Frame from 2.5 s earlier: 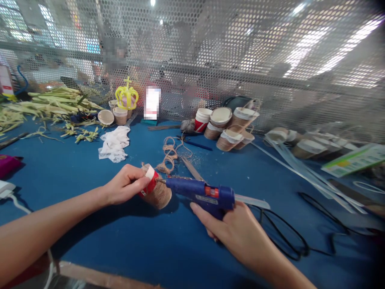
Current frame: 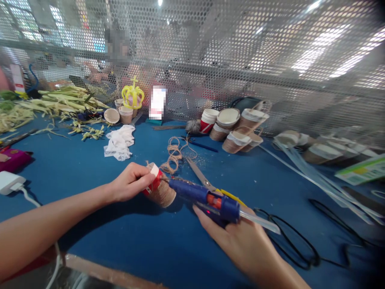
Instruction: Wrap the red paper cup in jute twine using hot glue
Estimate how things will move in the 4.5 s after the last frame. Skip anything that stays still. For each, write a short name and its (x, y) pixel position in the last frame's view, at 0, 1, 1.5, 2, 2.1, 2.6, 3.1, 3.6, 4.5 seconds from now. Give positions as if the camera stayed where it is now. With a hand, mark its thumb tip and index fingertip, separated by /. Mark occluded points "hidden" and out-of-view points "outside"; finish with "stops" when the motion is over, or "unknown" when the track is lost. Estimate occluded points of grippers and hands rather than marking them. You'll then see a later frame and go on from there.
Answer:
red paper cup partly wrapped in twine: (160, 188) (158, 186) (160, 188) (161, 190) (162, 189) (165, 194) (165, 195) (167, 203) (167, 204)
blue hot glue gun: (208, 201) (204, 205) (222, 185) (225, 157) (227, 161) (236, 171) stops
loose bundle of jute twine: (173, 157) (173, 157) (173, 157) (173, 157) (173, 157) (175, 145) (175, 155) stops
left hand: (155, 176)/(149, 191) (154, 174)/(152, 191) (154, 174)/(146, 189) (156, 178)/(142, 189) (156, 178)/(143, 190) (159, 184)/(148, 196) (160, 172)/(156, 189) (158, 179)/(145, 199) (153, 183)/(139, 204)
right hand: (201, 202)/(195, 207) (197, 209)/(194, 216) (204, 195)/(208, 202) (225, 160)/(231, 171) (224, 159)/(236, 172) (145, 166)/(153, 175) (174, 161)/(179, 166) (173, 165)/(176, 170) (168, 167)/(164, 174)

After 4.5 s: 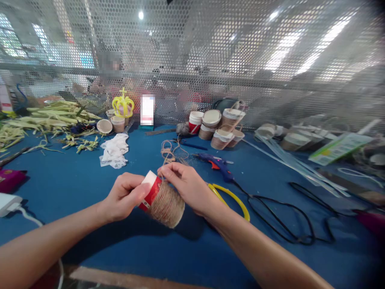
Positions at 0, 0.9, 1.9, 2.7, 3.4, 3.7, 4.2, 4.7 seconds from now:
red paper cup partly wrapped in twine: (164, 201) (159, 189) (158, 189) (154, 187) (153, 188) stops
blue hot glue gun: (218, 164) (218, 164) (218, 164) (216, 154) (193, 191) (190, 195) stops
left hand: (149, 184)/(138, 206) (160, 175)/(162, 181) (155, 174)/(159, 183) (154, 179)/(156, 187) (156, 176)/(162, 183) stops
right hand: (161, 168)/(159, 176) (162, 200)/(160, 178) (160, 203)/(158, 183) (214, 161)/(215, 162) (184, 202)/(193, 215) (184, 200)/(184, 208) (187, 202)/(186, 212) (186, 205)/(187, 213)

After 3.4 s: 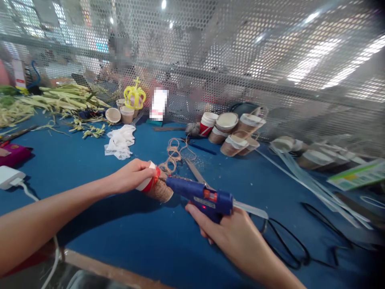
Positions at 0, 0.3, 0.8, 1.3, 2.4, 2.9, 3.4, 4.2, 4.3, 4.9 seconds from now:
blue hot glue gun: (203, 197) (200, 201) (198, 203) (198, 203) (202, 198) (202, 198) (203, 195) (195, 209) (194, 210) (199, 205)
right hand: (187, 205)/(196, 220) (189, 203)/(188, 211) (191, 206)/(189, 216) (189, 209)/(190, 217) (192, 201)/(190, 211) (191, 201)/(192, 211) (195, 202)/(191, 209) (188, 213)/(190, 223) (187, 214)/(191, 224) (190, 211)/(193, 220)

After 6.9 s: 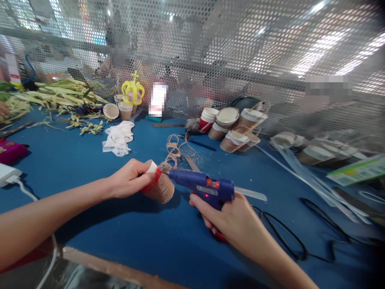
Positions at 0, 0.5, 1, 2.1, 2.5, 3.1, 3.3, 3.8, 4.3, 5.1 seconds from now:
blue hot glue gun: (205, 187) (206, 190) (206, 192) (197, 207) (187, 219) (195, 210) (199, 204) (207, 177) (220, 153) (222, 164)
left hand: (155, 174)/(150, 188) (155, 174)/(151, 188) (156, 174)/(153, 189) (158, 174)/(165, 184) (157, 175)/(167, 187) (158, 174)/(167, 184) (159, 172)/(165, 182) (155, 175)/(155, 189) (157, 179)/(152, 193) (157, 186)/(143, 196)
right hand: (192, 195)/(196, 208) (192, 199)/(198, 210) (193, 201)/(199, 213) (191, 210)/(193, 217) (191, 227)/(182, 221) (192, 215)/(190, 217) (192, 207)/(194, 212) (194, 187)/(196, 198) (214, 156)/(212, 156) (162, 162)/(162, 166)

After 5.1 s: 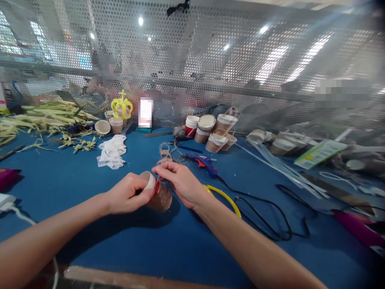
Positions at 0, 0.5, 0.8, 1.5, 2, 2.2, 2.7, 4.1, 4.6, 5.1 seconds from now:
red paper cup partly wrapped in twine: (156, 193) (153, 196) (156, 200) (158, 201) (159, 200) (159, 201) (159, 201) (160, 185) (159, 185) (163, 204)
left hand: (152, 191)/(141, 202) (154, 175)/(153, 187) (158, 180)/(158, 193) (158, 183)/(155, 196) (156, 186)/(149, 202) (156, 187)/(147, 205) (156, 182)/(151, 198) (159, 186)/(162, 181) (157, 187)/(160, 185) (158, 208)/(160, 213)
right hand: (154, 169)/(155, 172) (167, 162)/(167, 165) (165, 163)/(164, 167) (164, 165)/(164, 170) (160, 170)/(160, 174) (158, 173)/(158, 177) (157, 172)/(155, 181) (165, 199)/(167, 176) (162, 203)/(166, 178) (158, 158)/(153, 159)

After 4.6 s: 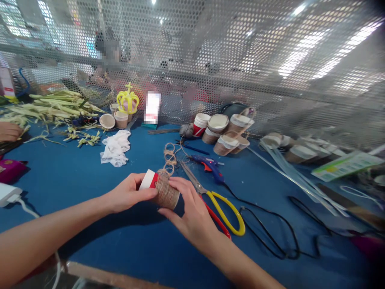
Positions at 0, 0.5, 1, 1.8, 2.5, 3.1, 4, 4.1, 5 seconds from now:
red paper cup partly wrapped in twine: (161, 189) (163, 211) (162, 211) (158, 191) (154, 192) (153, 192) (151, 189) (152, 190) (148, 186)
blue hot glue gun: (211, 166) (211, 166) (211, 166) (211, 166) (211, 166) (211, 166) (209, 162) (212, 159) (196, 190)
loose bundle of jute twine: (170, 158) (169, 154) (167, 138) (159, 136) stops
left hand: (158, 192)/(162, 189) (158, 216)/(160, 220) (160, 211)/(171, 211) (161, 186)/(158, 187) (155, 178)/(156, 184) (155, 177)/(155, 184) (153, 175)/(152, 185) (153, 174)/(152, 185) (150, 172)/(147, 184)
right hand: (162, 208)/(168, 184) (161, 161)/(156, 160) (163, 128)/(163, 128) (156, 203)/(157, 176) (157, 199)/(159, 181) (166, 192)/(166, 182) (209, 164)/(211, 161) (210, 163)/(213, 159) unknown

